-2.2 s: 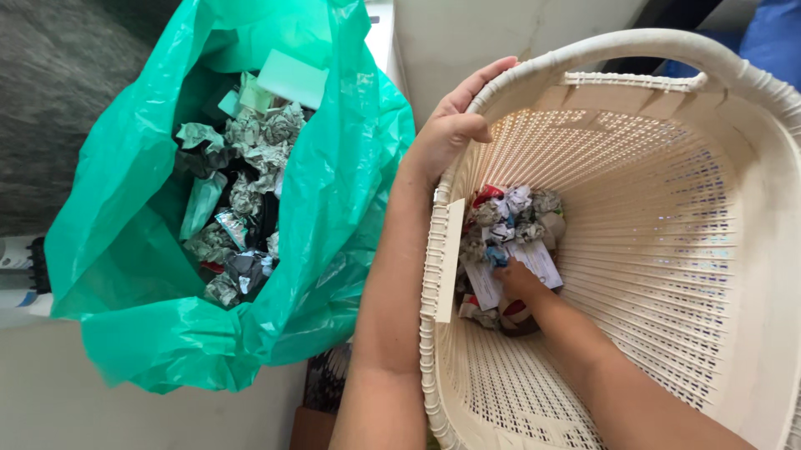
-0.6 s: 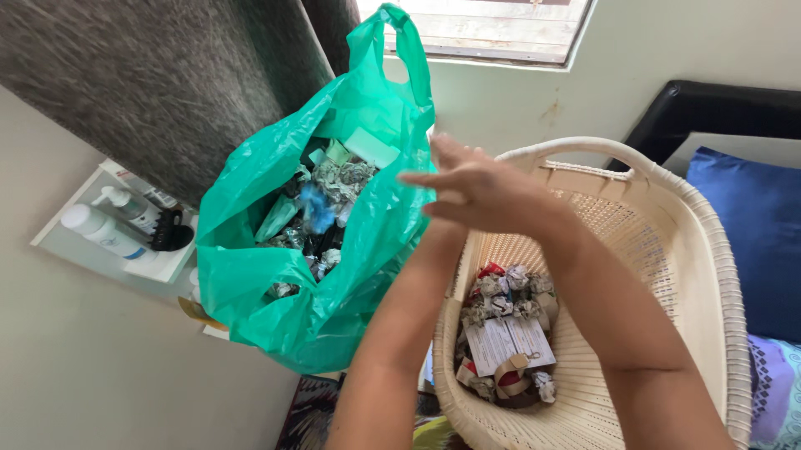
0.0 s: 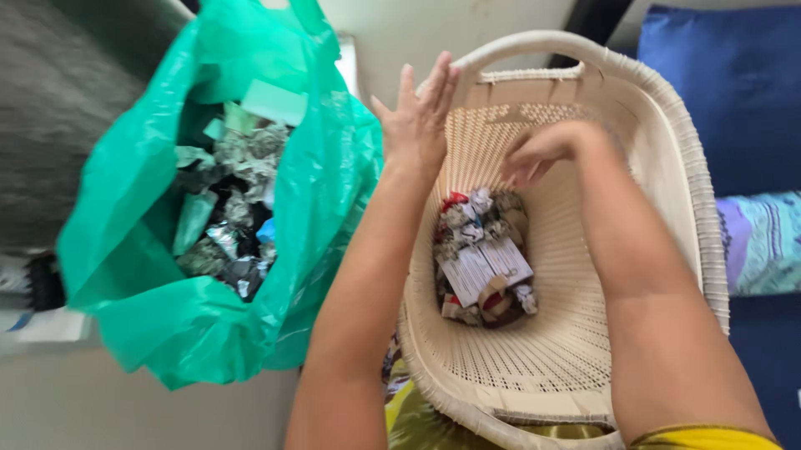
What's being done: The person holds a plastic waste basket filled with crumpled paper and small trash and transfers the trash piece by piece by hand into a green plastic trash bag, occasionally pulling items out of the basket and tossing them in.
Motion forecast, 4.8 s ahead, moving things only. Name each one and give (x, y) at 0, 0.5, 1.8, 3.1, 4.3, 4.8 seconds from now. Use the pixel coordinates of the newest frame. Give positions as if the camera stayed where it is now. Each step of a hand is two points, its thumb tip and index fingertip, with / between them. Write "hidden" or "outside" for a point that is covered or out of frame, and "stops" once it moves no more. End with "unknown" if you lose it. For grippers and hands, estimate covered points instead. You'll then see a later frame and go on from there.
cream plastic basket: (557, 250) (557, 230) (540, 244) (536, 216) (520, 208) (508, 198)
printed paper sheet: (486, 269) (482, 268) (570, 126) (263, 165) stops
left hand: (438, 121)/(453, 67) (446, 139)/(449, 69) (427, 116)/(450, 61) (436, 104)/(444, 57) (377, 196)/(363, 178) (364, 175)/(354, 149)
right hand: (502, 168)/(499, 177) (476, 270)/(479, 243) (605, 89)/(594, 79) (399, 1)/outside (429, 131)/(436, 126) (410, 198)/(415, 193)

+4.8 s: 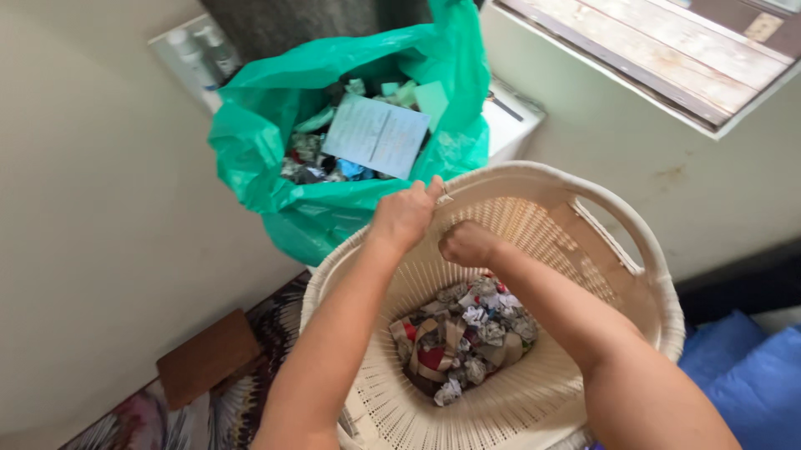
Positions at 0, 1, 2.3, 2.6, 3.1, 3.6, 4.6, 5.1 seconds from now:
cream plastic basket: (494, 319) (517, 315) (515, 316) (511, 315) (509, 319) (506, 312) (514, 315) (511, 308)
crumpled grey newspaper: hidden (487, 287) (512, 26) (296, 170) stops
crumpled white paper ball: hidden hidden (477, 318) (477, 318) (477, 318) (477, 318) (440, 298) (467, 69)
left hand: (424, 201)/(434, 180) (428, 210)/(426, 206) (372, 203)/(366, 231) (366, 210)/(362, 235) (388, 210)/(373, 242) (388, 217)/(378, 253) (380, 226)/(375, 240) (375, 222)/(373, 239)
right hand: (449, 251)/(456, 252) (475, 296)/(467, 289) (489, 80)/(523, 48) (431, 152)/(417, 111) (461, 279)/(463, 281) (473, 330)/(469, 324) (448, 297)/(448, 294) (466, 129)/(448, 120)

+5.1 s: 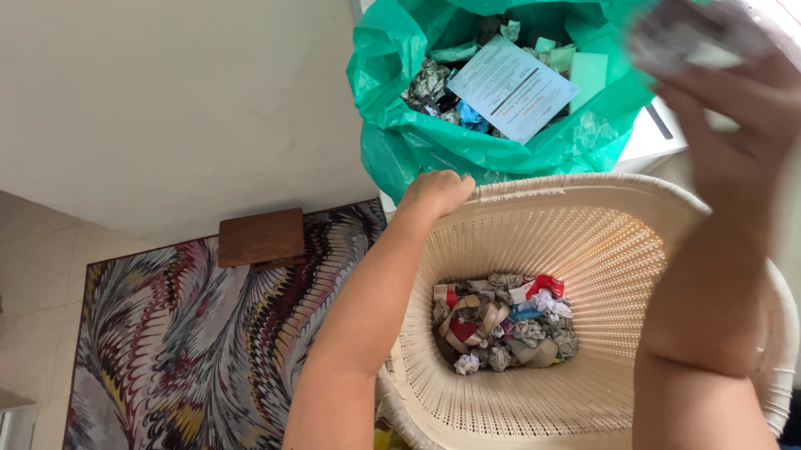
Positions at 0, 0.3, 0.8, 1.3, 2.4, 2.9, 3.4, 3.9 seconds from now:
cream plastic basket: (569, 319) (565, 324) (562, 317) (556, 301) (570, 327) stops
crumpled white paper ball: (682, 37) (454, 100) stops
beige ribbon: (471, 321) (471, 321) (471, 321) (466, 324) (534, 224) (529, 165) (483, 171) (575, 113)
left hand: (466, 178)/(455, 195) (462, 182)/(451, 198) (459, 187)/(451, 205) (461, 193)/(449, 216) (531, 234)/(552, 187) (512, 175)/(511, 189) (491, 165)/(487, 128) (540, 222)/(543, 189)
right hand: (636, 110)/(620, 92) (553, 182)/(526, 168) (481, 315)/(473, 308) (499, 341)/(481, 317) (585, 230)/(572, 207) (626, 154)/(616, 139) (489, 208)/(498, 186) (556, 152)/(557, 130)

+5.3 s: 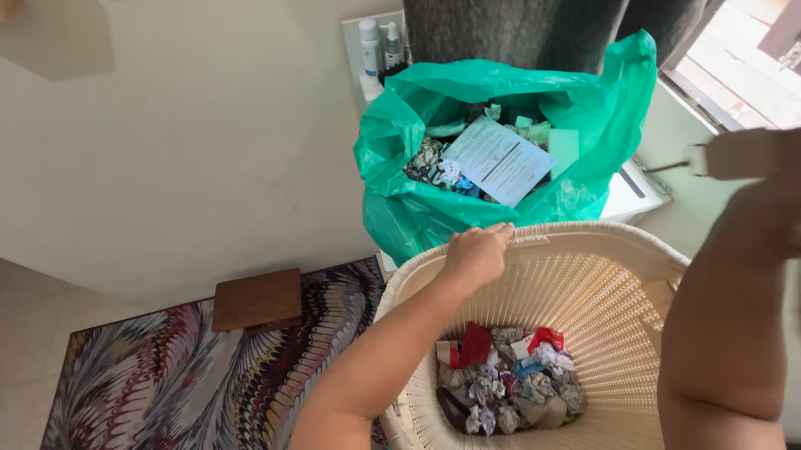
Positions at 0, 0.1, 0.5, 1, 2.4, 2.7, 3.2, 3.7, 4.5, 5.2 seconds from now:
cream plastic basket: (551, 350) (546, 345) (554, 346) (562, 355) (557, 357) (551, 362) (556, 358) (551, 337) (566, 363) (564, 358)
green plastic trash bag: (498, 150) (498, 150) (498, 150) (495, 154) (484, 149) (475, 154) (488, 168) stops
beige ribbon: (706, 154) (728, 149) (444, 141) stops
crumpled white paper wad: (553, 359) (553, 359) (553, 359) (553, 359) (553, 359) (553, 359) (553, 359) (545, 362) (474, 349) (442, 109)

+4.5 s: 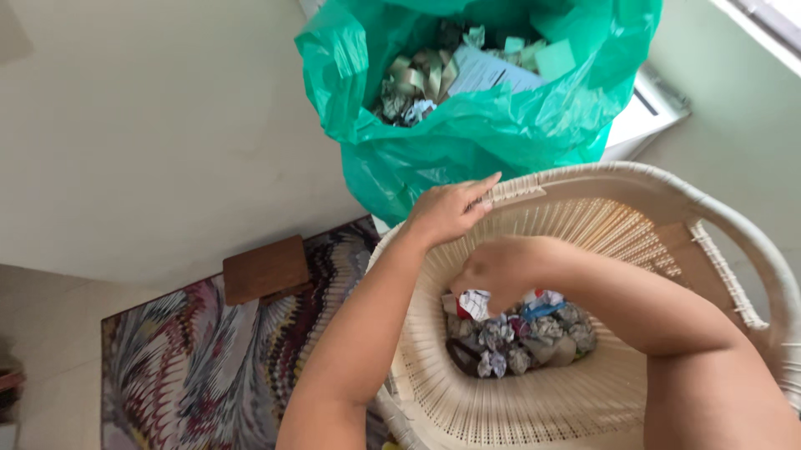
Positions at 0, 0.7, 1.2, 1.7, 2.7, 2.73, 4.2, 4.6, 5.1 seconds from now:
cream plastic basket: (569, 319) (567, 307) (567, 319) (554, 304) (567, 300) (569, 300) (559, 315) (552, 307) (559, 315)
crumpled white paper wad: (476, 304) (417, 42) stops
dark red packet: (477, 294) (477, 294) (477, 294) (478, 299) (474, 325) (474, 321) hidden (472, 86) (472, 86)
left hand: (487, 209)/(500, 174) (483, 199)/(496, 170) (487, 208)/(501, 177) (488, 208)/(501, 177) (485, 198)/(498, 167) (485, 198)/(498, 166) (483, 213)/(497, 179) (484, 215)/(498, 183) (485, 227)/(471, 192)
right hand: (503, 312)/(463, 295) (556, 97)/(567, 16) (497, 316)/(510, 305) (488, 312)/(460, 288) (504, 311)/(498, 302) (515, 293)/(505, 286) (495, 320)/(499, 315) (531, 303)/(527, 294) (524, 300)/(524, 296)

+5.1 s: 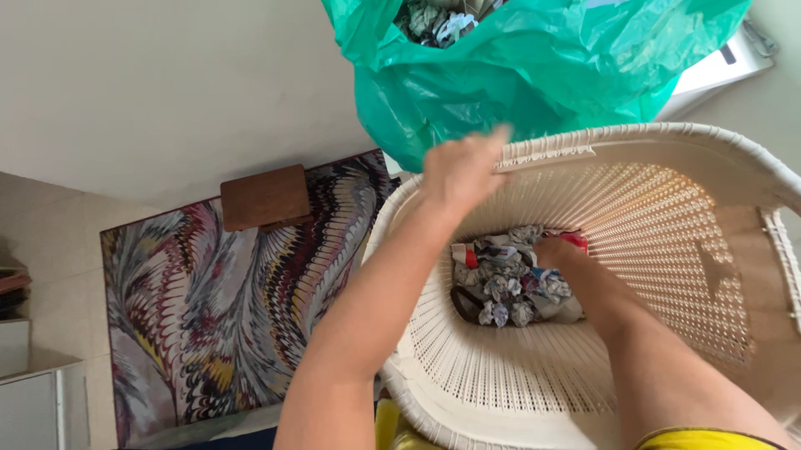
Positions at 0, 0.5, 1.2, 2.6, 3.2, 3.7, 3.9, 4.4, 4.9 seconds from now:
cream plastic basket: (582, 288) (588, 315) (585, 306) (573, 282) (573, 286) (563, 277) (567, 282) (576, 280) (576, 276)
red and white wrapper: (571, 243) (563, 278) (568, 283) hidden hidden hidden hidden hidden hidden
small crumpled white paper: hidden hidden hidden (551, 295) (551, 295) (528, 283) (519, 278) (598, 249) outside
left hand: (514, 181)/(505, 139) (505, 185)/(493, 164) (507, 179)/(487, 156) (493, 163)/(470, 144) (495, 173)/(471, 154) (497, 173)/(474, 156) (495, 171)/(474, 151) (490, 161)/(478, 144) (492, 158)/(476, 140)
right hand: (533, 258)/(534, 253) (566, 274)/(566, 267) (561, 273)/(566, 267) (666, 101)/(636, 102) (515, 273)/(512, 264) (535, 305)/(533, 295) (514, 294)/(516, 284) (583, 229)/(552, 176) outside

